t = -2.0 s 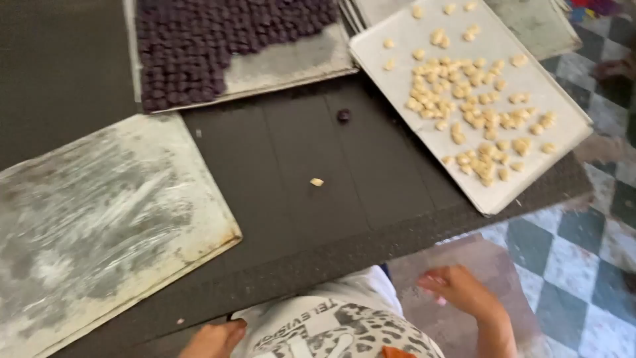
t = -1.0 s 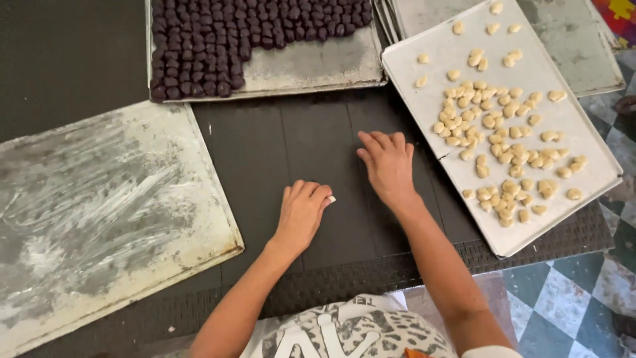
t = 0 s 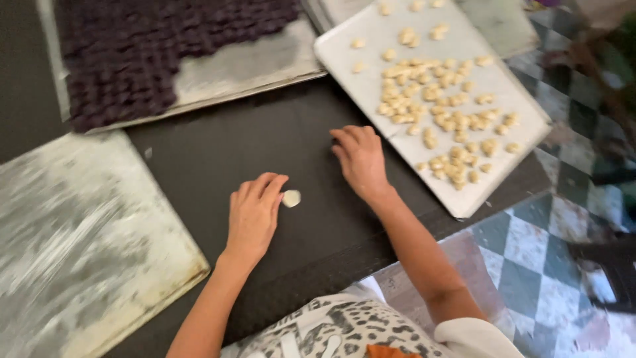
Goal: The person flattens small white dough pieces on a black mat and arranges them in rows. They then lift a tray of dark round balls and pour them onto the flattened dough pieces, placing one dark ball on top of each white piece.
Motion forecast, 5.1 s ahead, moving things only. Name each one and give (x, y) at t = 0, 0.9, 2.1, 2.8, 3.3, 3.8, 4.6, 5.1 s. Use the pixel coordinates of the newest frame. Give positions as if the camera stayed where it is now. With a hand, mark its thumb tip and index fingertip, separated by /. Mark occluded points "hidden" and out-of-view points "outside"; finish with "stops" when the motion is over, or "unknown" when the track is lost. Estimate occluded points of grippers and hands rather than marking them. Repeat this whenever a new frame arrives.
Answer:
white dough wrapper: (291, 198) (281, 209) (313, 211) (319, 215) (311, 218) (310, 215) (297, 208) (295, 209)
dark purple ball: (322, 152) (322, 152) hidden (321, 213) (317, 224) (318, 223) (296, 221) (285, 220)
left hand: (280, 195)/(286, 180) (276, 203)/(279, 198) (341, 151)/(350, 137) (316, 223)/(320, 216) (317, 225)/(308, 213) (315, 214)/(316, 211) (293, 212)/(288, 180) (291, 216)/(290, 209)
right hand: (333, 146)/(333, 133) (324, 205)/(324, 199) (459, 142)/(460, 136) (317, 200)/(315, 200) (322, 219)/(312, 206) (310, 229)/(311, 206) (295, 214)/(300, 205) (294, 217)/(303, 216)

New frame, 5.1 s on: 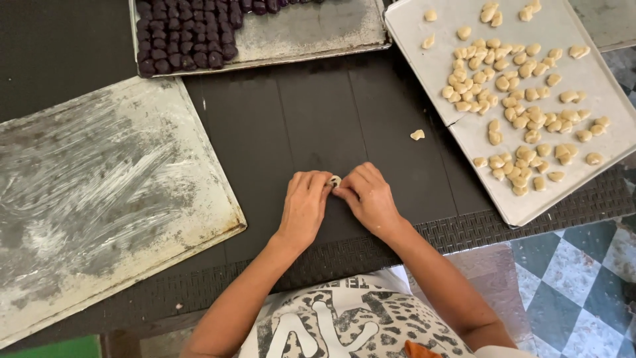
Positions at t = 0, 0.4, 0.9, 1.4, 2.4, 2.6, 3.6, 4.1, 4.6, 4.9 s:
white dough wrapper: (335, 181) (332, 183) (332, 183) (235, 206) (193, 230) (198, 236) (183, 222) stops
greased metal baking tray: (102, 201) (102, 201) (102, 201) (78, 209) (15, 221) (8, 222) (35, 212) (141, 190) stops
left hand: (331, 187)/(331, 180) (317, 191)/(323, 170) (227, 221)/(224, 202) (137, 244)/(137, 225) (197, 238)/(184, 222) (195, 247)/(194, 230) (137, 272)/(116, 250) (141, 251)/(128, 227) (423, 179)/(427, 176) (467, 167)/(475, 154)
right hand: (334, 188)/(343, 189) (324, 165)/(324, 158) (318, 167)/(318, 131) (237, 213)/(235, 204) (198, 165)/(180, 137) (199, 169)/(182, 142) (189, 169)/(179, 139) (243, 177)/(227, 159) (553, 213)/(552, 211) (532, 180)/(535, 179)

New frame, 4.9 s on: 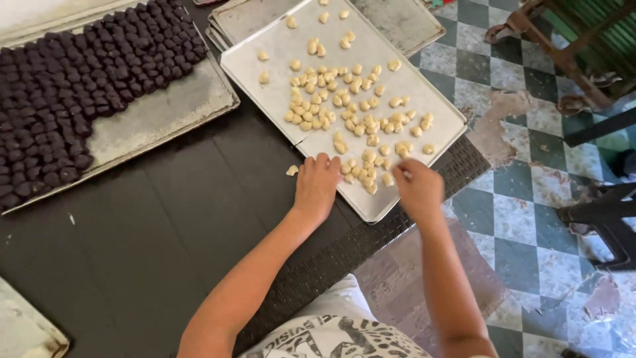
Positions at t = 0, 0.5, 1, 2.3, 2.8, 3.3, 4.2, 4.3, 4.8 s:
small dough piece: hidden (303, 188) hidden (260, 218) stops
small dough piece: hidden hidden hidden hidden hidden (279, 241) (260, 256) stops
left hand: (337, 178)/(336, 165) (219, 195)/(233, 185) (329, 129)/(333, 135) (352, 176)/(351, 173) (352, 192)/(351, 171) (222, 169)/(235, 154) (279, 131)/(277, 121) (301, 132)/(292, 117) (230, 141)/(243, 131)
right hand: (394, 169)/(398, 168) (318, 188)/(315, 185) (354, 142)/(353, 142) (368, 171)/(373, 169) (359, 201)/(373, 184) (297, 217)/(275, 213) (310, 134)/(309, 125) (314, 123)/(316, 123) (293, 178)/(279, 168)

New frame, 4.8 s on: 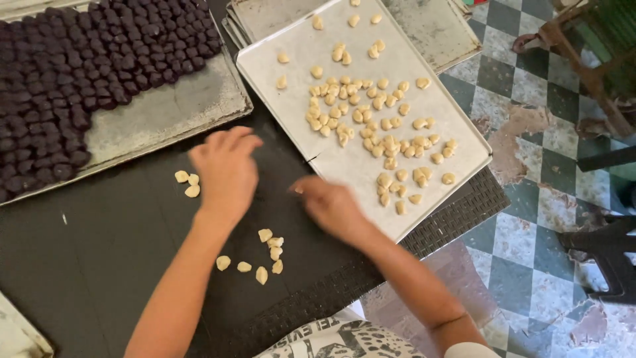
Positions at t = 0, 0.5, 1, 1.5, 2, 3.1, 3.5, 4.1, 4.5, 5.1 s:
left hand: (243, 154)/(258, 144) (355, 135)/(359, 127) (236, 155)/(253, 147) (375, 148)/(369, 142) (196, 201)/(218, 177) (381, 190)/(387, 177) (333, 193)/(330, 172) (370, 183)/(389, 175) (226, 168)/(247, 154) (342, 184)/(342, 176)
right hand: (306, 199)/(293, 187) (385, 149)/(399, 145) (274, 243)/(265, 236) (432, 137)/(434, 132) (293, 234)/(282, 220) (401, 168)/(402, 154) (389, 168)/(386, 161) (406, 175)/(408, 172) (306, 228)/(277, 222) (394, 166)/(397, 152)

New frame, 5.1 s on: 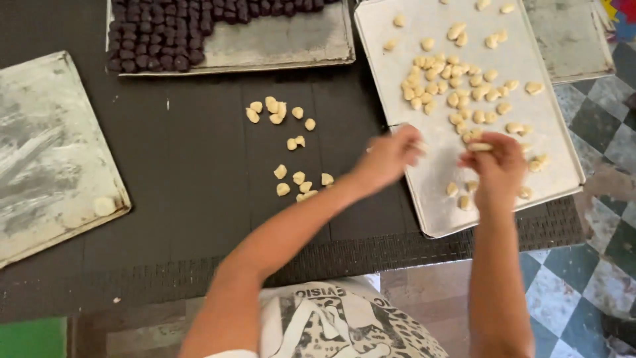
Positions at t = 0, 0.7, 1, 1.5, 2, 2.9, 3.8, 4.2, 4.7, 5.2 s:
small dough piece: hidden hidden hidden hidden hidden (217, 140) (232, 152) (237, 156) stops
small dough piece: hidden hidden hidden hidden hidden hidden hidden (242, 108) (198, 96) (150, 122)
small dough piece: hidden hidden hidden hidden hidden hidden hidden (257, 113) (218, 90) (214, 87)
left hand: (417, 152)/(419, 144) (439, 177)/(447, 175) (359, 109)/(380, 99) (447, 182)/(444, 182) (316, 98)/(327, 97) (209, 143)/(204, 132) (189, 114)/(195, 100) (248, 113)/(244, 108) (223, 102)/(205, 79) (173, 120)/(175, 110)
right hand: (474, 152)/(484, 139) (483, 170)/(488, 169) (398, 198)/(381, 164) (478, 178)/(483, 181) (426, 119)/(436, 106) (258, 151)/(258, 148) (223, 122)/(218, 107) (257, 109)/(262, 102) (227, 86)/(231, 83) (215, 85)/(220, 82)

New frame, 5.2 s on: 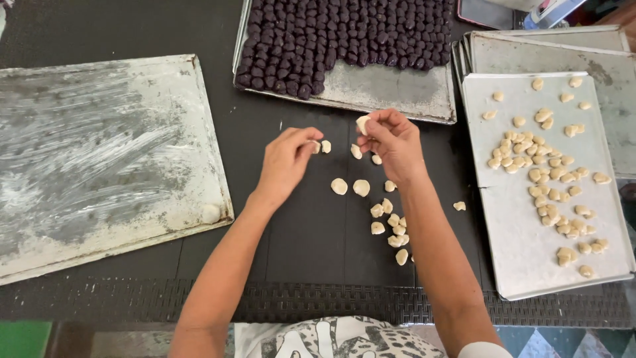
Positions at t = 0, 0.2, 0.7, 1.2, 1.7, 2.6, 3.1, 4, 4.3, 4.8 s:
small dough piece: (314, 147) (303, 156) (301, 160) (298, 165) (294, 170) (294, 170) (294, 170) (294, 170) hidden hidden
small dough piece: (364, 124) (334, 157) (317, 176) (317, 176) (317, 176) (317, 176) (317, 176) (317, 176) (317, 176) hidden
left hand: (313, 144)/(320, 137) (303, 152)/(308, 148) (298, 171)/(295, 167) (276, 177)/(275, 152) (336, 154)/(332, 142) (303, 134)/(307, 118) (332, 146)/(333, 142) (312, 124)/(311, 122) (290, 143)/(289, 140) (261, 132)/(259, 118)
right hand: (366, 123)/(367, 120) (337, 155)/(338, 148) (315, 131)/(317, 124) (286, 133)/(279, 122) (351, 150)/(358, 145) (329, 117)/(324, 101) (372, 122)/(379, 118) (328, 140)/(328, 135) (309, 112)/(308, 109) (277, 115)/(274, 108)

